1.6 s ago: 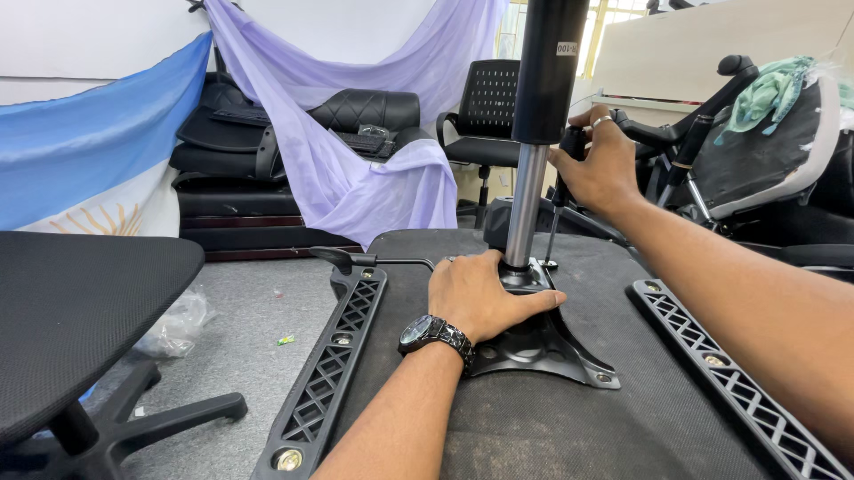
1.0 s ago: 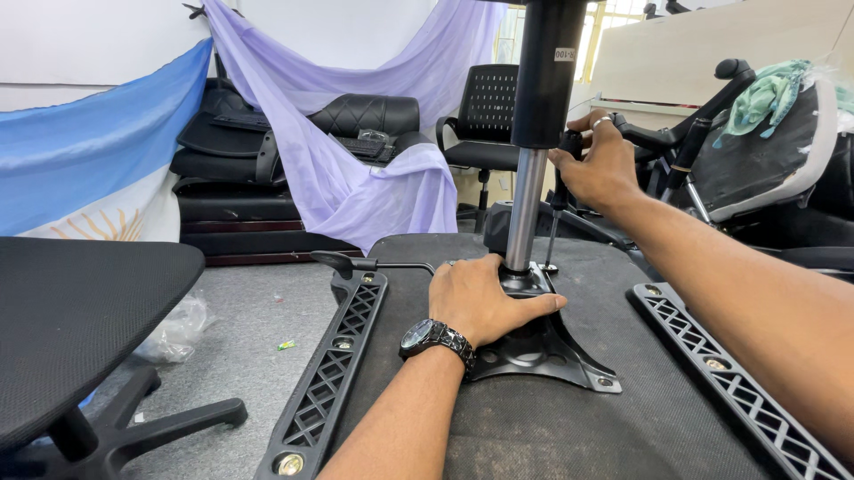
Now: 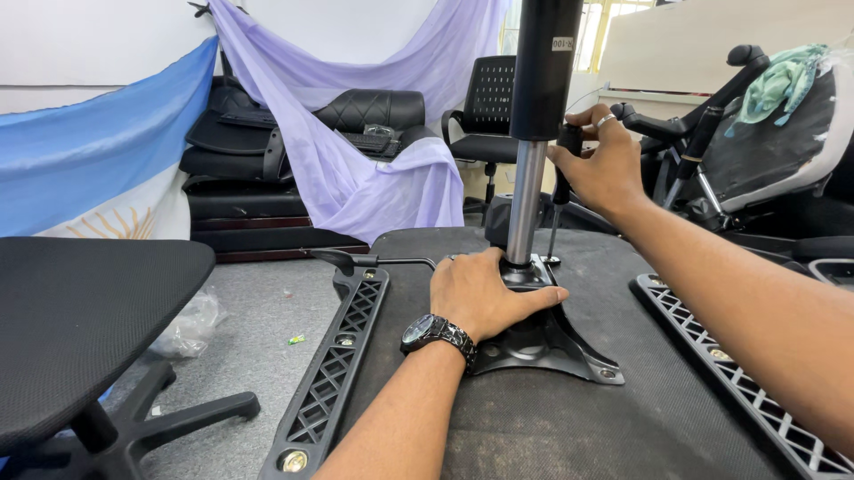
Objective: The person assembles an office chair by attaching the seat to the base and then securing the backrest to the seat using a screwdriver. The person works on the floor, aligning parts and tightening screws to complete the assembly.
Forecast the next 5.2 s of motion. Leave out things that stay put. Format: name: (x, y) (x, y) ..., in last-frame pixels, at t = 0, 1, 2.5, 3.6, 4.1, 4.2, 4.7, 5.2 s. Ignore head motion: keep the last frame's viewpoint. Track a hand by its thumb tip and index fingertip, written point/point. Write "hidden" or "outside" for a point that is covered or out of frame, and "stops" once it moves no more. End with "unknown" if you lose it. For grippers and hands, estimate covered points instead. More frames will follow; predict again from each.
black-handled screwdriver: (562, 184) (800, 314) hidden hidden hidden hidden hidden outside
black office chair seat with armrests and star base: (534, 351) (535, 345) (523, 342) (499, 354) (496, 351) (496, 350) (494, 346) (489, 336)
left hand: (566, 301)/(507, 274) (545, 287)/(497, 266) (545, 284)/(490, 263) (524, 297)/(469, 282) (519, 295)/(462, 283) (519, 295)/(464, 282) (515, 295)/(465, 284) (504, 290)/(460, 289)
right hand: (553, 152)/(577, 127) (722, 268)/(728, 247) (608, 257)/(620, 268) (584, 306)/(597, 278) (578, 306)/(587, 279) (579, 304)/(587, 278) (609, 336)/(649, 313) (609, 327)/(655, 322)

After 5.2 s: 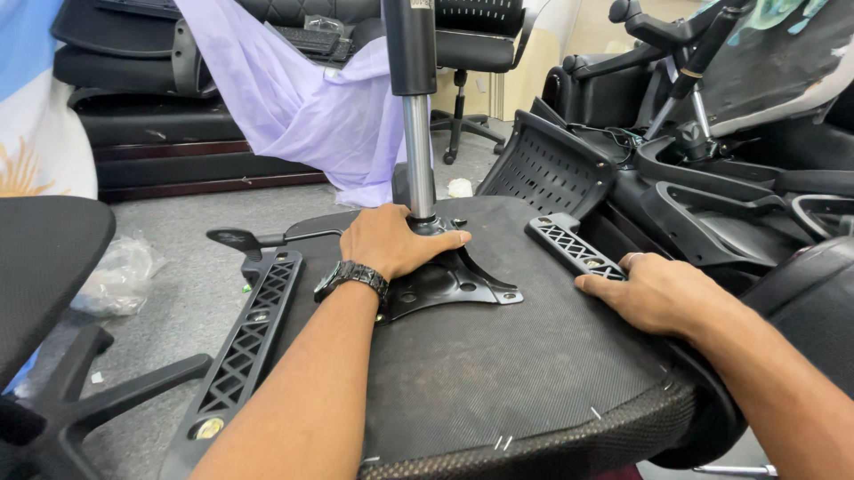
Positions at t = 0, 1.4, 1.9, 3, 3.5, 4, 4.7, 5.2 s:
black office chair seat with armrests and star base: (447, 293) (423, 239) (390, 226) (385, 254) (384, 258) (391, 255) (403, 254) (397, 236)
left hand: (465, 245)/(413, 240) (163, 212)/(210, 247) (220, 187)/(205, 226) (266, 228)/(235, 268) (264, 232)/(235, 273) (277, 233)/(245, 271) (297, 237)/(263, 262) (294, 285)/(255, 290)
right hand: (579, 282)/(627, 272) (636, 154)/(592, 202) (562, 165)/(546, 181) (505, 205)/(502, 227) (497, 206)/(498, 216) (505, 205)/(506, 217) (510, 223)/(542, 241) (507, 234)/(547, 246)

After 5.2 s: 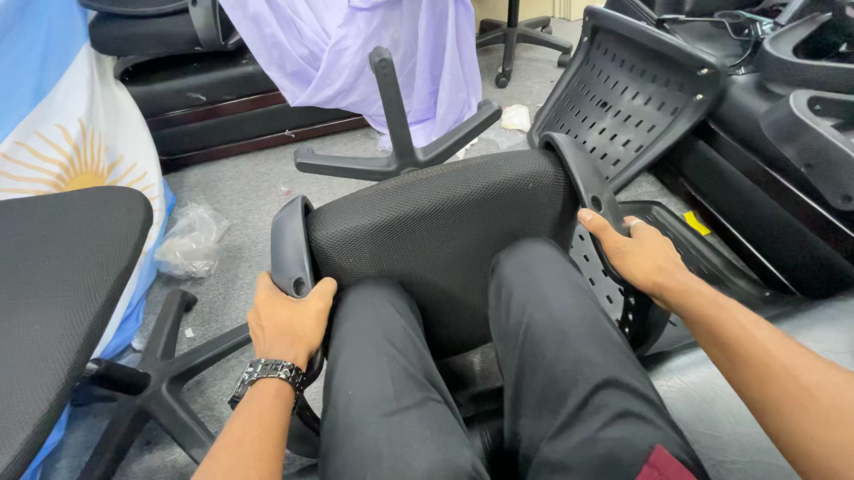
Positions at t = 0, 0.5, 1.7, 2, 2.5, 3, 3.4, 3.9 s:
black office chair seat with armrests and star base: (440, 233) (437, 238) (446, 236) (456, 221) (445, 197) (455, 179) (457, 171) (449, 174)
black perforated chair backrest: (614, 273) (614, 273) (614, 273) (614, 273) (614, 273) (614, 273) (638, 162) (642, 137)
left hand: (326, 286)/(287, 289) (323, 277)/(286, 279) (336, 260)/(292, 257) (391, 222)/(318, 186) (617, 215)/(582, 207) (623, 212)/(588, 223) (622, 212)/(585, 222) (620, 216)/(577, 229)
right hand: (582, 215)/(632, 222) (585, 223)/(621, 241) (597, 218)/(628, 235) (657, 219)/(654, 250) (672, 251)/(700, 271) (688, 287)/(687, 313) (676, 312)/(692, 338) (692, 260)/(703, 271)

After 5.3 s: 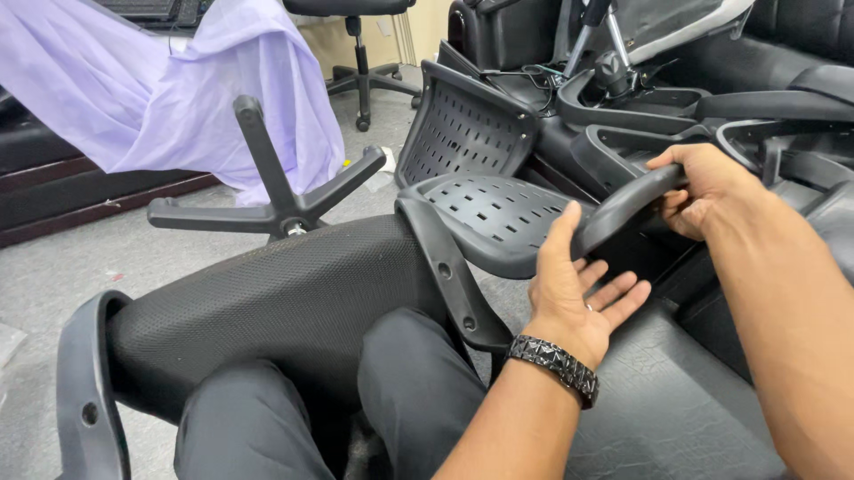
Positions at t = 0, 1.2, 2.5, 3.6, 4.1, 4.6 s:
black perforated chair backrest: (547, 220) (299, 148) outside outside outside (283, 425)
left hand: (560, 207)/(583, 256) (241, 234)/(253, 208) unknown
right hand: (656, 161)/(670, 171) (525, 183)/(496, 191) (396, 273)/(388, 281) (481, 277)/(496, 294) (481, 311)/(516, 291) (465, 312)/(478, 308)

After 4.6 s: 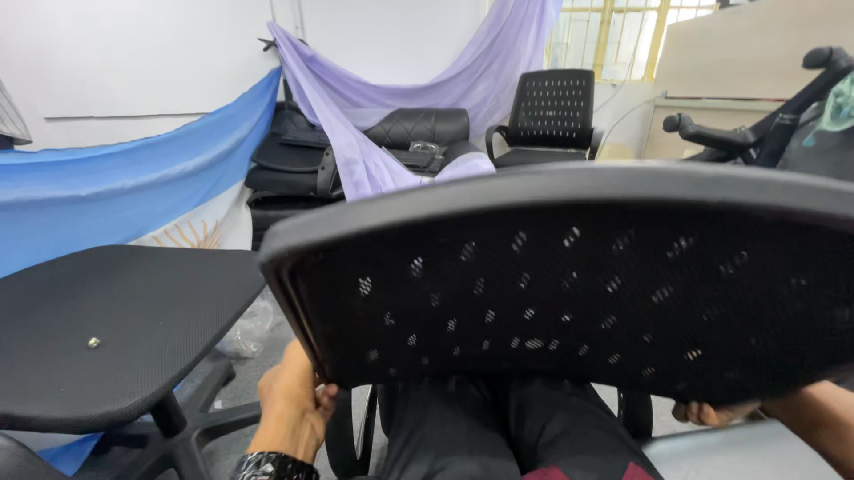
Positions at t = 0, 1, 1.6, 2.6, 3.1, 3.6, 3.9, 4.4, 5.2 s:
black perforated chair backrest: (547, 287) (546, 355) (501, 406) (505, 366) (539, 284) (521, 355) (495, 380) (480, 308) (439, 270)
left hand: (311, 322)/(326, 352) (330, 347)/(367, 348) (368, 398)/(367, 395) (383, 335)/(397, 350) (375, 310)/(395, 319) (346, 321)/(372, 326) (323, 345)/(358, 348) (184, 282)/(226, 262) (113, 222)/(184, 243)
right hand: (625, 364)/(638, 383) (659, 357)/(650, 380) (654, 355)/(642, 375) (705, 345)/(675, 355) (700, 359)/(658, 369) (692, 365)/(652, 376) (670, 352)/(633, 368) (641, 354)/(609, 378) (572, 351)/(570, 370)

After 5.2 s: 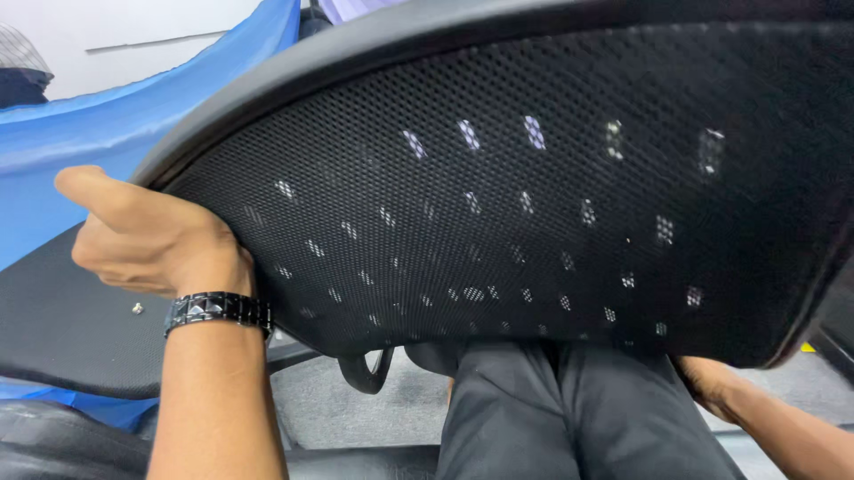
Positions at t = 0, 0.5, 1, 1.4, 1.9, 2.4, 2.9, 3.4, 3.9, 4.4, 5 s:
black office chair seat with armrests and star base: (434, 356) (456, 329) (456, 361) (459, 361) (471, 251) (503, 236) (449, 288) (435, 289) (427, 279) (483, 216) (516, 247)
black perforated chair backrest: (487, 220) (453, 207) (422, 261) (432, 264) (430, 317) (447, 326) (226, 216) (167, 257) (178, 264) (252, 235) (252, 235)
left hand: (68, 176)/(172, 199) (55, 204)/(141, 215) (24, 186)/(94, 199) (66, 181)/(106, 195) (157, 256)/(181, 284) (224, 255)/(237, 251) (142, 266)/(142, 251) (165, 311)/(157, 294) (254, 280)/(279, 314) (456, 236)/(456, 252) (419, 368)/(400, 383)
right hand: (650, 312)/(644, 332) (639, 332)/(654, 327) (623, 302)/(634, 292) (587, 294)/(604, 287) (595, 295)/(621, 285) (611, 289)/(626, 283) (614, 292)/(647, 303) (633, 294)/(656, 294) (627, 291)/(666, 298) (625, 286)/(653, 284) (691, 314)/(707, 321)

